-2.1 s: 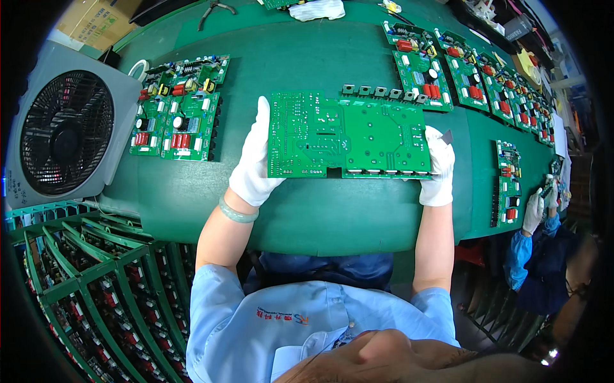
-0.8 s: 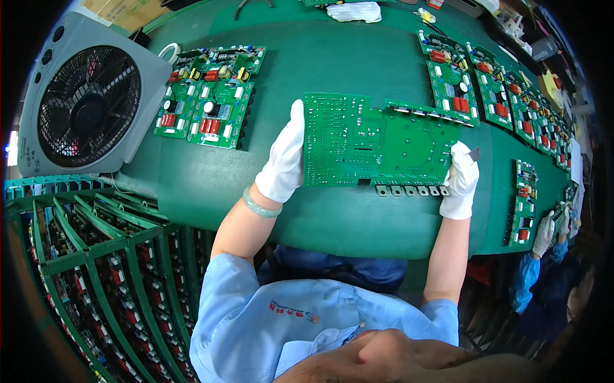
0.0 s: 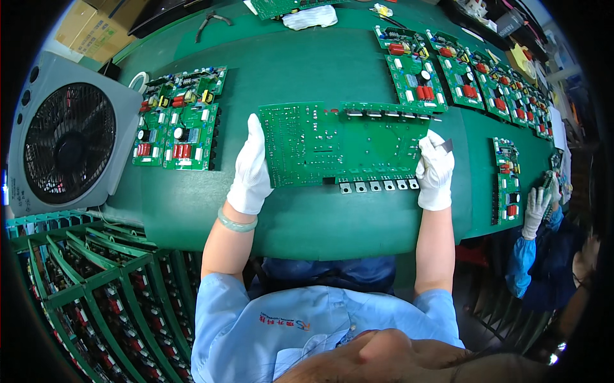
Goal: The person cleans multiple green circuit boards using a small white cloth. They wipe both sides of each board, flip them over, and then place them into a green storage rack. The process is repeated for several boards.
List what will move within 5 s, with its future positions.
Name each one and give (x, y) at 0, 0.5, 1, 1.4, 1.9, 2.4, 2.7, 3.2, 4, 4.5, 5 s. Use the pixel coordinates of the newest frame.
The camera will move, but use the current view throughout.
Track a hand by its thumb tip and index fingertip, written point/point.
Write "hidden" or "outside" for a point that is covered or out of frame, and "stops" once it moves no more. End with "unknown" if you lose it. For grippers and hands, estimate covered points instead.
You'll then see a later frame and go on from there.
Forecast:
green circuit board: (343, 146) (344, 147) (344, 147) (341, 147) (349, 137) (349, 137) (347, 139) (332, 165) (321, 147) (316, 131) (247, 113)
white-handled scraper blade: (446, 146) (445, 148) (444, 148) (443, 148) (449, 146) (450, 147) (450, 159) hidden hidden (431, 135) (445, 141)
left hand: (251, 127)/(293, 115) (257, 108)/(303, 111) (265, 117)/(308, 118) (260, 113)/(297, 111) (266, 120)/(286, 101) (273, 131)/(274, 110) (270, 137)/(271, 124) (266, 144)/(277, 140) (274, 129)/(268, 108) (339, 193)/(335, 143) (272, 140)/(245, 109)
right hand: (422, 138)/(415, 129) (421, 143)/(410, 134) (422, 145)/(409, 134) (413, 144)/(405, 133) (411, 139)/(408, 130) (413, 140)/(410, 132) (416, 157)/(411, 143) (403, 197)/(399, 188) (385, 176)/(377, 175) (408, 127)/(400, 122) (416, 122)/(406, 115)

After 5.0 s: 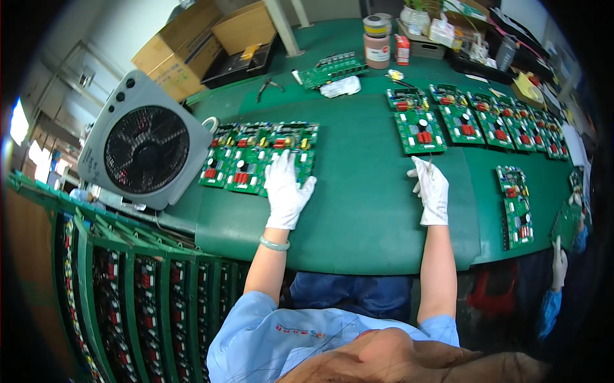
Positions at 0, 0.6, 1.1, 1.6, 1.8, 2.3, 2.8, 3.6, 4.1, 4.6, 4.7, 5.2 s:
green circuit board: (515, 206) (515, 206) (515, 206) (515, 207) (515, 207) (515, 208) (512, 219) (357, 197) (361, 196) (350, 189) (348, 187) (343, 149)
white-handled scraper blade: (430, 167) hidden hidden (460, 204) stops
left hand: (310, 180)/(292, 154) (370, 223)/(379, 199) (375, 216)/(379, 201) (352, 207)/(361, 193) (299, 211)/(307, 200) (305, 209)/(310, 200) (305, 212)/(309, 203) (294, 202)/(301, 195) (294, 200)/(301, 194) (299, 219)/(303, 211) (301, 220)/(305, 213) (237, 181)/(224, 169)
right hand: (420, 163)/(414, 160) (427, 151)/(432, 136) (443, 155)/(440, 142) (523, 182)/(537, 175) (520, 199)/(529, 192) (523, 210)/(526, 222) (518, 226)/(522, 236) (363, 199)/(380, 197) (375, 191)/(386, 188) (373, 201)/(378, 171) (370, 199)/(358, 173) (348, 160)/(343, 150)

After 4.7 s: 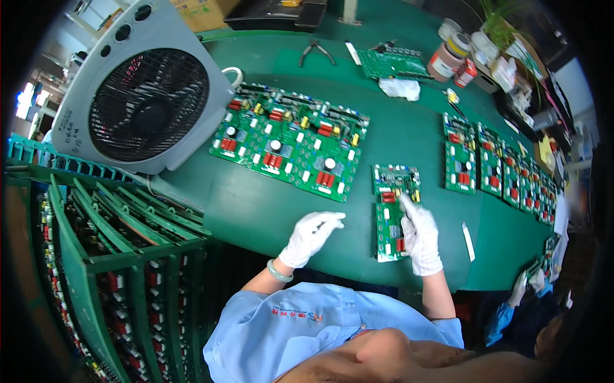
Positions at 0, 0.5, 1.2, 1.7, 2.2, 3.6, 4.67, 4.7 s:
green circuit board: (335, 155) (335, 155) (332, 152) (363, 163) (337, 89) (97, 359) stops
green circuit board: (397, 213) (396, 167) (381, 158) (383, 145) (375, 66) (73, 311) (88, 319) (88, 319)
left hand: (336, 225)/(341, 217) (267, 164)/(251, 145) (270, 125)/(267, 121) (278, 132)/(264, 121) (285, 195)/(285, 179) (117, 376)/(108, 376) (108, 368)/(96, 360) (109, 368)/(96, 361)
right hand: (405, 220)/(405, 196) (392, 172)/(389, 160) (346, 160)/(361, 166) (360, 134)/(367, 140) (358, 40)/(358, 58) (58, 295)/(62, 292) (62, 298)/(52, 291) (54, 287)/(43, 279)

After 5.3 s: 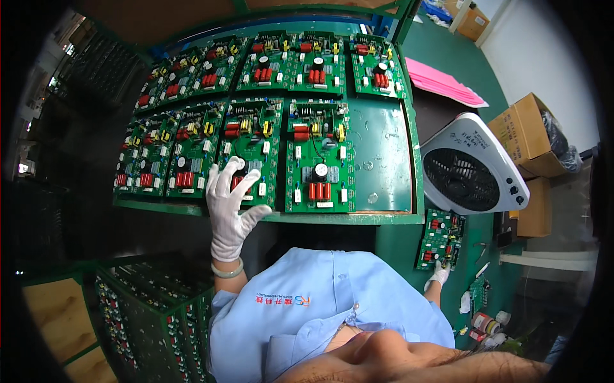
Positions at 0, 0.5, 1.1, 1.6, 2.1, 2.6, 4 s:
green circuit board: (438, 254) (438, 253) (436, 253) (427, 265) (430, 271) (462, 243) (380, 158)
left hand: (275, 207)/(254, 174) (337, 215)/(328, 178) (333, 215)/(323, 179) (333, 214)/(317, 179) (331, 211)/(320, 175) (337, 214)/(326, 180) (330, 213)/(322, 182)
right hand: (438, 260)/(447, 260) (446, 261)/(452, 262) (447, 259)/(455, 259) (438, 271)/(444, 268) (436, 271)/(439, 268) (480, 259)/(484, 244) (392, 152)/(387, 132)

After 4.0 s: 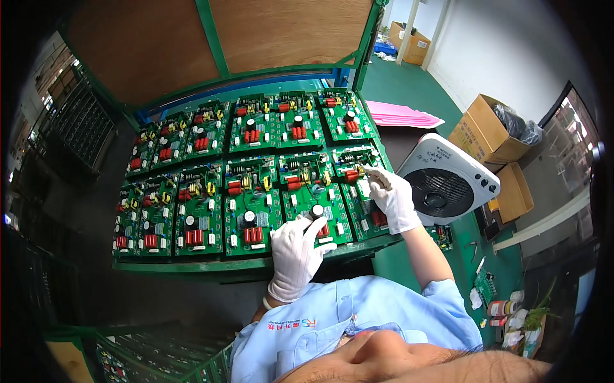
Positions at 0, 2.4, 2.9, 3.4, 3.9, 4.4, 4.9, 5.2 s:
green circuit board: (365, 191) (387, 193) (387, 193) (387, 193) (387, 193) hidden hidden hidden
green circuit board: (313, 198) (341, 198) (341, 198) (341, 198) (341, 198) hidden hidden hidden
green hinged shelf with plywood underside: (216, 40) hidden hidden (274, 60) (312, 154) (282, 189) (403, 173) (403, 173)
left hand: (334, 247)/(322, 221) (278, 233)/(271, 219) (206, 227)/(169, 219) (112, 104)/(72, 84) (126, 215)/(115, 165) (211, 252)/(184, 238) (216, 250)/(215, 219) (350, 196)/(345, 180)

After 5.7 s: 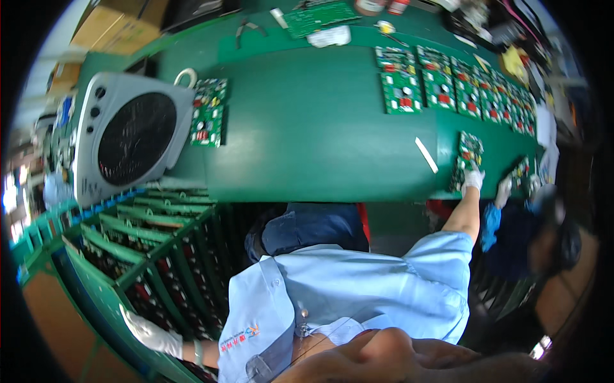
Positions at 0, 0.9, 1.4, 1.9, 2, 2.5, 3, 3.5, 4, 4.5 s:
green circuit board: (208, 112) (208, 112) (208, 112) (208, 112) (208, 112) hidden hidden hidden hidden (110, 341)
green circuit board: (466, 162) (347, 142) (248, 110) (233, 111) (234, 110) hidden hidden hidden hidden (98, 340)
left hand: (130, 320)/(123, 313) (131, 313)/(123, 311) (132, 315)/(124, 314) (131, 308)/(122, 309) (129, 306)/(120, 308) (133, 305)/(121, 310) (131, 299)/(116, 310) (166, 362)/(158, 366) outside outside
right hand: (463, 167)/(469, 159) (366, 126)/(364, 122) (243, 106)/(244, 103) (221, 108)/(232, 86) (213, 111)/(223, 88) (184, 129)/(197, 117) (152, 174)/(158, 159) (148, 192)/(151, 180) (123, 226)/(125, 214) (97, 348)/(94, 341)

